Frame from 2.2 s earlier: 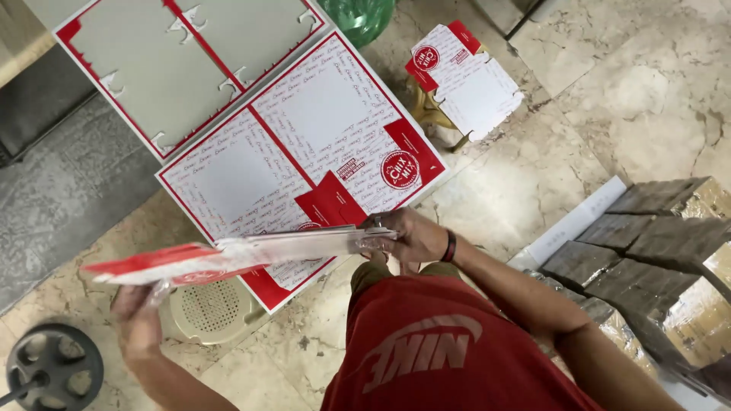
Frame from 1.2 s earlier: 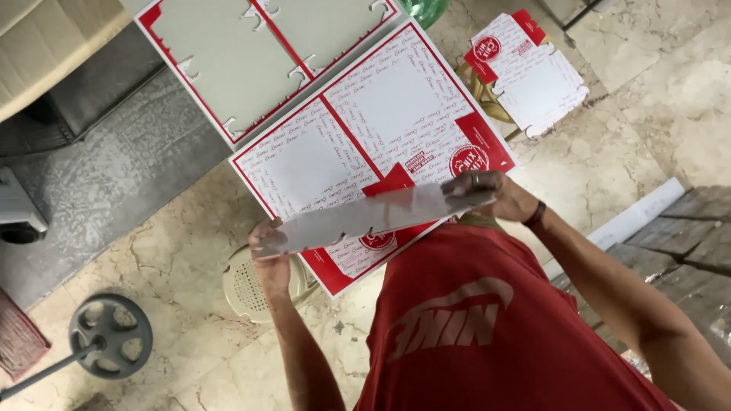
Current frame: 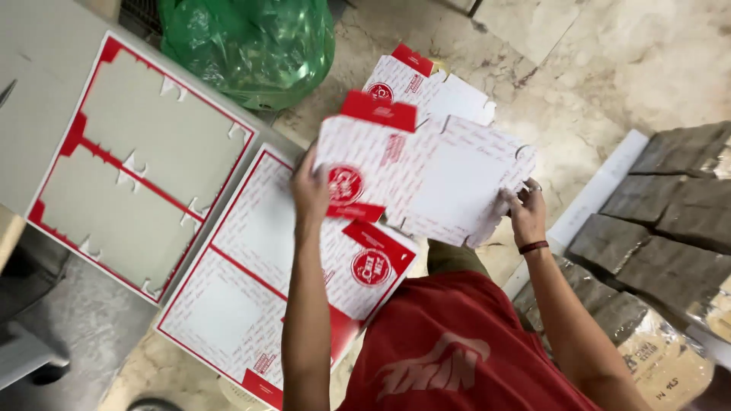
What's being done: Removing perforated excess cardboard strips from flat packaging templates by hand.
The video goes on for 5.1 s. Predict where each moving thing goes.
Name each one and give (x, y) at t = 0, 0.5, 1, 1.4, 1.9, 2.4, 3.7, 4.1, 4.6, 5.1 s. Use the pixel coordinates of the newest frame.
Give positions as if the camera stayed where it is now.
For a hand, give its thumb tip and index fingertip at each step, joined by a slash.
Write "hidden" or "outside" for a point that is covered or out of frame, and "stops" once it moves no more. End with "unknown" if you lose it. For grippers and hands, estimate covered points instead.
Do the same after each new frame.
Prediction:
stack of red and white cut box templates: (425, 171) (426, 115) (423, 113) stops
left hand: (325, 167)/(319, 145) (370, 82)/(370, 69) (381, 95)/(370, 82) (382, 96)/(365, 85) (384, 155)/(384, 141) (286, 391)/(265, 391) outside (286, 408)/(274, 406) unknown
right hand: (505, 189)/(520, 176) (481, 141)/(490, 139) (458, 145)/(468, 143) (465, 147)/(476, 144) (474, 222)/(484, 223) (407, 238)/(419, 227) (395, 253)/(407, 241) (374, 271)/(387, 246) (381, 271)/(388, 260) (373, 258)/(386, 230)

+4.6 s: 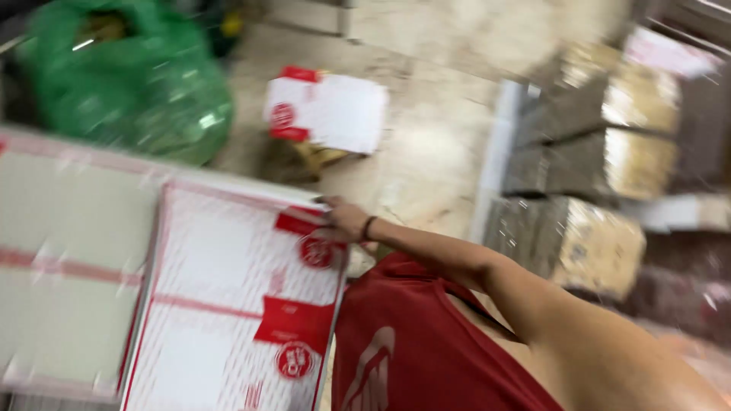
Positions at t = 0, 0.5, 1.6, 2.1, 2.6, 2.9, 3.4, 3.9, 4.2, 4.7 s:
bundle of large red and white perforated cardboard sheets: (234, 311) (234, 311) (222, 311) (231, 299) (247, 306) (251, 312) (246, 313) (243, 314) (240, 313) (225, 316)
right hand: (315, 234)/(319, 225) (306, 232)/(310, 208) (304, 229)/(306, 223) (321, 224)/(319, 218) (325, 228)/(328, 219) (330, 232)/(346, 225) (334, 231)/(346, 218) (279, 204)/(301, 222) (281, 201)/(295, 210) (251, 205)/(276, 224)

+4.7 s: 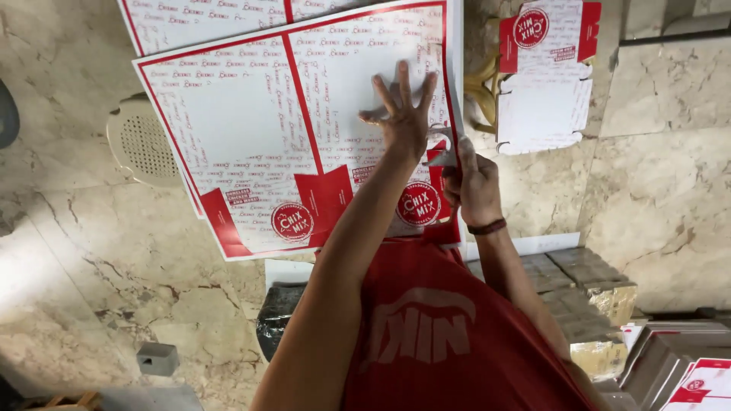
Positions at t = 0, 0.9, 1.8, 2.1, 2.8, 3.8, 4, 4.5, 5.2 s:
bundle of large red and white perforated cardboard sheets: (311, 131) (319, 150) (313, 158) (319, 157) (317, 162) (313, 179) (299, 184) (285, 182) (301, 158)
left hand: (393, 125)/(435, 75) (351, 189)/(362, 143) (302, 218)/(299, 174) (296, 211)/(301, 170) (286, 218)/(278, 169) (229, 192)/(269, 181) (228, 200)/(273, 178) (186, 224)/(199, 219) (204, 193)/(225, 197)
right hand: (466, 140)/(448, 177) (356, 239)/(366, 214) (304, 244)/(311, 255) (304, 242)/(309, 243) (288, 249)/(283, 244) (229, 260)/(231, 254) (208, 270)/(207, 272) (197, 281)/(214, 279) (200, 186)/(220, 209)

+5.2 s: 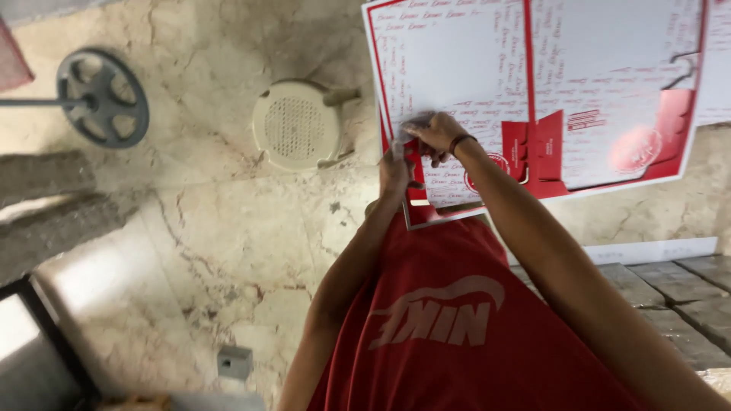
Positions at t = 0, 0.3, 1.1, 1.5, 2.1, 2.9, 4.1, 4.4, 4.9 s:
bundle of large red and white perforated cardboard sheets: (531, 89) (532, 80) (546, 75) (534, 99) (529, 109) (537, 86) (537, 71) stops
left hand: (400, 141)/(413, 149) (403, 151)/(405, 153) (397, 96)/(418, 130) (412, 136)/(415, 144) (419, 183)/(430, 170) (523, 104)/(475, 55) (488, 108)/(478, 46) (512, 116)/(499, 125) (547, 108)/(550, 113)
right hand: (405, 128)/(420, 154) (406, 125)/(413, 139) (411, 128)/(421, 150) (421, 140)/(423, 160) (513, 171)/(541, 174) (545, 131)/(534, 144) (552, 108)/(548, 132) (530, 128)/(526, 138) (559, 106)/(576, 115)

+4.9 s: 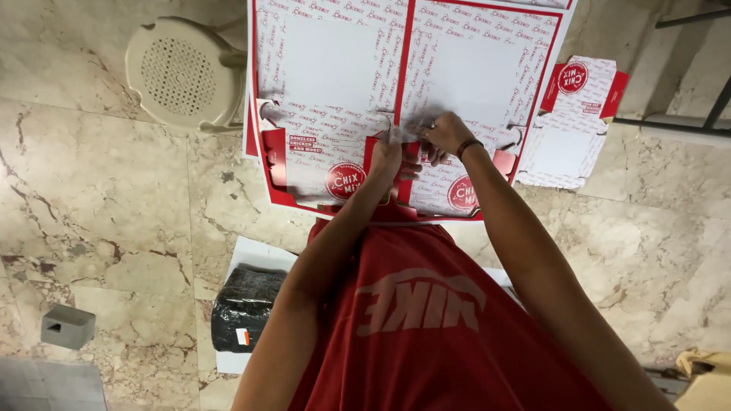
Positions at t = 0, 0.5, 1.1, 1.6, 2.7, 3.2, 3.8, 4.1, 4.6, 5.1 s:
left hand: (401, 137)/(408, 142) (399, 130)/(409, 146) (396, 134)/(408, 143) (404, 128)/(416, 147) (409, 122)/(414, 144) (406, 118)/(408, 151) (414, 112)/(422, 125) (416, 96)/(413, 108) (426, 117)/(421, 138) (425, 117)/(414, 127)
right hand: (408, 138)/(423, 150) (408, 123)/(423, 141) (414, 114)/(423, 137) (400, 98)/(418, 125) (408, 105)/(418, 131) (403, 102)/(418, 124) (414, 110)/(428, 131) (408, 100)/(423, 129) (415, 118)/(433, 138) (410, 115)/(424, 137)

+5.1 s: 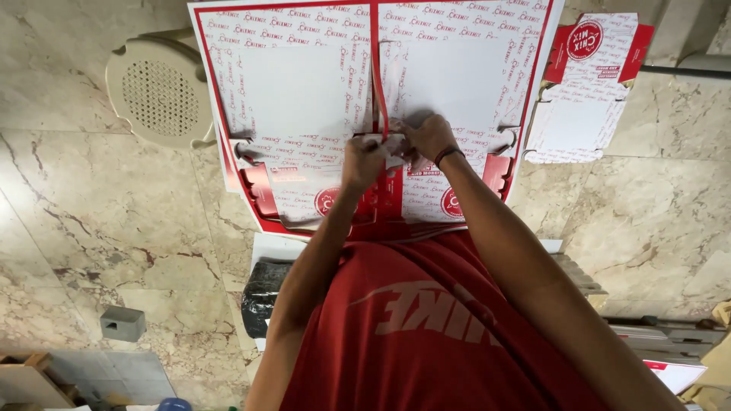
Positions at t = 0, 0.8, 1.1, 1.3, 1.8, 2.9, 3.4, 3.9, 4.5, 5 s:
bundle of large red and white perforated cardboard sheets: (378, 116) (373, 123) (372, 125) (374, 123) (371, 127) (366, 130) (353, 153) (368, 138) (378, 136) (387, 137)
left hand: (396, 138)/(387, 148) (377, 141)/(374, 140) (376, 147)/(373, 144) (376, 151)/(375, 143) (358, 41)/outside (191, 118)/(188, 115) (199, 217)/(203, 202) (311, 260)/(311, 253) (284, 210)/(292, 210) (233, 161)/(217, 140)
right hand: (385, 129)/(405, 146) (391, 123)/(402, 153) (392, 137)/(407, 154) (414, 130)/(422, 152) (445, 231)/(431, 226) (412, 199)/(414, 200) (377, 230)/(379, 226) (515, 212)/(493, 194) (420, 246)/(422, 255) (476, 228)/(478, 220)

